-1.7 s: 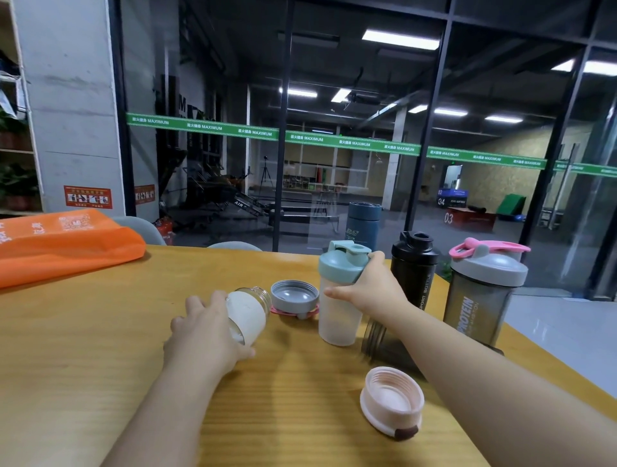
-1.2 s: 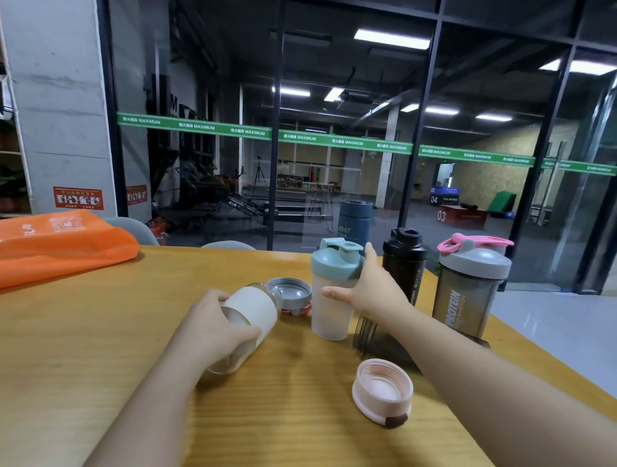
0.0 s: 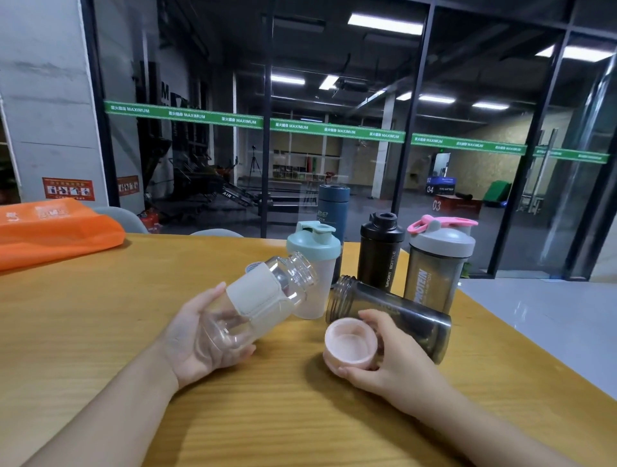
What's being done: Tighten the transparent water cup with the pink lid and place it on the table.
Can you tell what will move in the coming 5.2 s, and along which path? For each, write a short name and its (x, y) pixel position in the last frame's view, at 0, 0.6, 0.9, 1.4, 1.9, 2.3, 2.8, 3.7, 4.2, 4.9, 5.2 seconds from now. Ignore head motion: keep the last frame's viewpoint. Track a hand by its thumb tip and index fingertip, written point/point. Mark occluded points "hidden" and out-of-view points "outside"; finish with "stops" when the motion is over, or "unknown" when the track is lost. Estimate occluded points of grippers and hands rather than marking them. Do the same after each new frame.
transparent cup with pale sleeve: (256, 305) (256, 280) (269, 286) (270, 294) (263, 299) stops
pink screw lid: (350, 347) (352, 265) (354, 278) (337, 286) (329, 295) (329, 295) (331, 304) (326, 295) (328, 296) (332, 303) (329, 295)
left hand: (232, 286)/(258, 309) (227, 274)/(249, 289) (239, 276)/(262, 290) (230, 267)/(255, 276) (220, 265)/(241, 281) (221, 266)/(239, 277) (223, 266)/(240, 275) (220, 268)/(241, 282) (223, 268)/(243, 282) stops
right hand: (335, 371)/(353, 308) (337, 274)/(361, 235) (336, 302)/(353, 256) (325, 314)/(335, 253) (322, 325)/(322, 262) (325, 317)/(325, 263) (339, 287)/(325, 302) (330, 318)/(324, 265) (334, 295)/(328, 273) (331, 289)/(327, 289) (326, 326)/(330, 252)

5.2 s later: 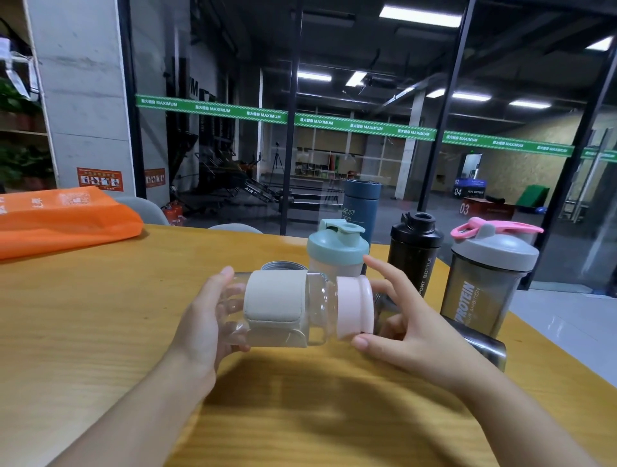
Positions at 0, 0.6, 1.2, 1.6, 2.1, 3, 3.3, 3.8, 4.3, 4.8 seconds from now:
right hand: (353, 349)/(360, 256) (363, 330)/(350, 290) (360, 355)/(355, 269) (359, 336)/(350, 296) (367, 321)/(360, 271) (363, 332)/(349, 289) (356, 360)/(354, 270) (359, 340)/(346, 292) (349, 364)/(363, 255) (356, 337)/(358, 286)

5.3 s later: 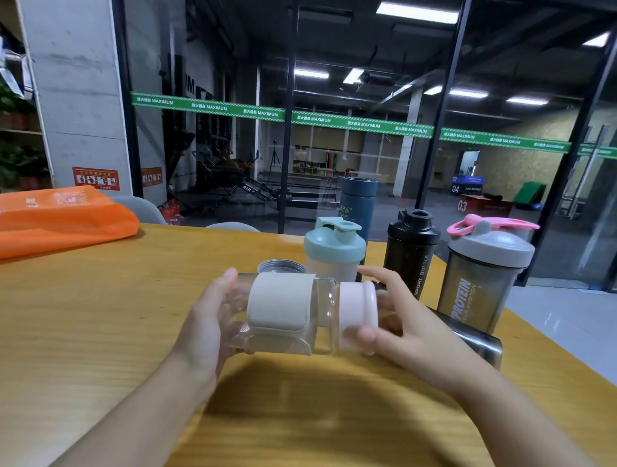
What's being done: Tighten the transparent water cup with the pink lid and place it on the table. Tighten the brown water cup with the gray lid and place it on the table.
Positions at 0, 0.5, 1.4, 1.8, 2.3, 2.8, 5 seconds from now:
transparent cup with pale sleeve: (283, 313) (297, 309) (291, 295) (245, 277) (223, 285) (220, 283) (223, 280)
pink screw lid: (358, 315) (372, 304) (348, 253) (261, 216) (228, 230) (220, 232) (221, 230)
brown translucent shaker cup: (469, 339) (469, 339) (469, 339) (469, 339) (469, 339) (469, 339) (428, 322)
gray lid with pink loop: (281, 267) (281, 267) (281, 267) (281, 267) (281, 267) (281, 267) (283, 221)
left hand: (240, 270)/(268, 291) (256, 276)/(280, 282) (300, 351)/(272, 280) (265, 307)/(224, 286) (249, 315)/(209, 302) (250, 305)/(214, 301) (285, 238)/(252, 234)
right hand: (355, 333)/(353, 270) (366, 316)/(361, 280) (363, 293)/(373, 245) (379, 300)/(382, 264) (369, 312)/(380, 271) (369, 318)/(382, 271) (361, 334)/(380, 269)

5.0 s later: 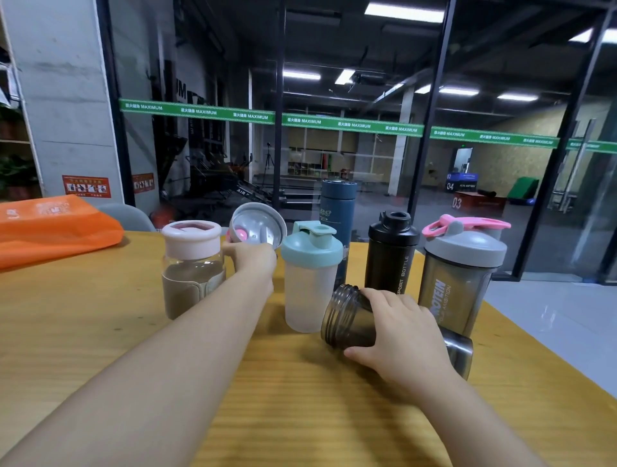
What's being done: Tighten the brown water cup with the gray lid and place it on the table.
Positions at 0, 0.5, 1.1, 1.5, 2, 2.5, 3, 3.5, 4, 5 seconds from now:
brown translucent shaker cup: (386, 329) (390, 332) (365, 335) (348, 345) (314, 345) (316, 348) (324, 339) (324, 333) (326, 346) (320, 325)
gray lid with pink loop: (257, 227) (263, 184) (253, 272) (247, 292) (267, 304) (253, 329) (250, 336) (250, 333) (254, 334) (244, 311)
left hand: (264, 243)/(233, 240) (275, 213)/(213, 173) (234, 256)/(224, 248) (242, 275)/(234, 268) (289, 315)/(255, 281) (264, 321)/(271, 304) (272, 332)/(276, 296) (279, 327)/(282, 309) (268, 366)/(275, 286) (274, 345)/(253, 259)
right hand: (337, 339)/(356, 273) (339, 344)/(356, 274) (315, 346)/(335, 269) (304, 355)/(323, 273) (283, 369)/(299, 273) (280, 387)/(285, 284) (294, 403)/(293, 300) (297, 394)/(292, 291) (288, 396)/(291, 292) (355, 291)/(358, 271)

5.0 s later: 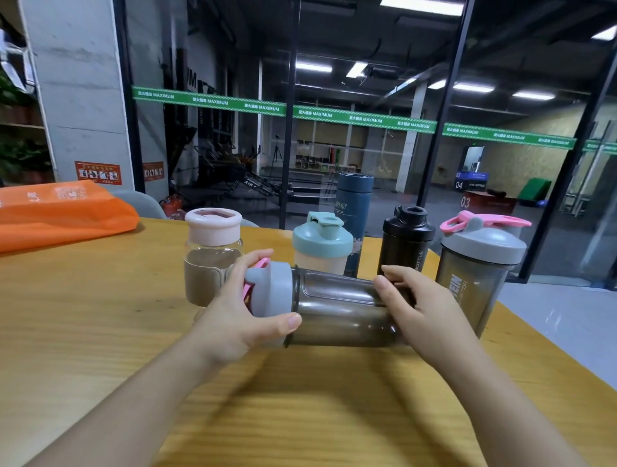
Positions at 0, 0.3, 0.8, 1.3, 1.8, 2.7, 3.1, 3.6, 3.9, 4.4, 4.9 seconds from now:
brown translucent shaker cup: (350, 310) (351, 326) (351, 328) (344, 318) (343, 305) (348, 305) (352, 316) (344, 313) (343, 319) (343, 320) (345, 312)
gray lid with pink loop: (272, 296) (267, 283) (266, 294) (259, 308) (262, 296) (264, 297) (271, 300) (256, 318) stops
left hand: (298, 330)/(277, 247) (294, 327)/(270, 232) (291, 335)/(276, 241) (279, 314)/(276, 256) (285, 317)/(265, 243) (288, 313)/(267, 240) (300, 350)/(282, 250) (275, 283)/(278, 276) (283, 288)/(278, 279) (276, 280)/(279, 285) (279, 286)/(283, 291)
right hand: (375, 282)/(375, 263) (374, 282)/(363, 317) (367, 287)/(369, 325) (363, 287)/(372, 298) (396, 264)/(387, 272) (384, 277)/(376, 277) (381, 284)/(368, 320) (389, 303)/(364, 308) (390, 297)/(366, 321) (387, 285)/(359, 315) (383, 291)/(368, 293)

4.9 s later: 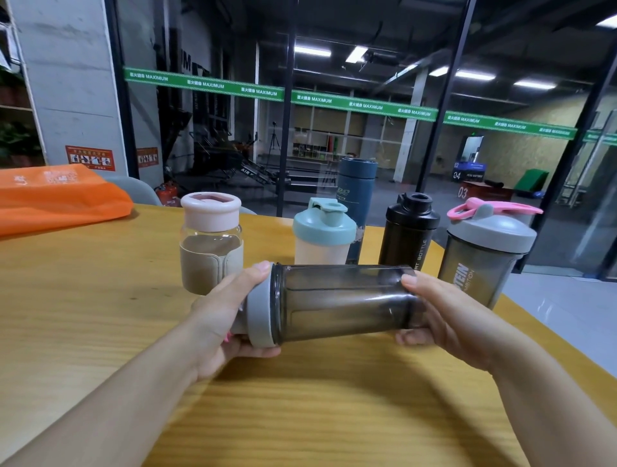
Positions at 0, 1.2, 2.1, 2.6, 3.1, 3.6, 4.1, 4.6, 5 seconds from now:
gray lid with pink loop: (258, 308) (257, 300) (266, 294) (264, 304) (271, 300) (268, 299) (270, 306) (278, 301) (267, 296)
left hand: (281, 273)/(284, 279) (269, 264)/(285, 271) (279, 269)/(276, 237) (275, 266)/(293, 281) (296, 270)/(276, 244) (287, 268)/(281, 254) (292, 271)/(294, 276) (293, 288)/(283, 242) (279, 269)/(275, 243)
right hand: (389, 279)/(372, 282) (405, 297)/(385, 246) (402, 263)/(366, 292) (418, 280)/(398, 246) (393, 268)/(378, 296) (393, 267)/(375, 277) (414, 267)/(389, 262) (395, 274)/(375, 313) (401, 260)/(378, 262)

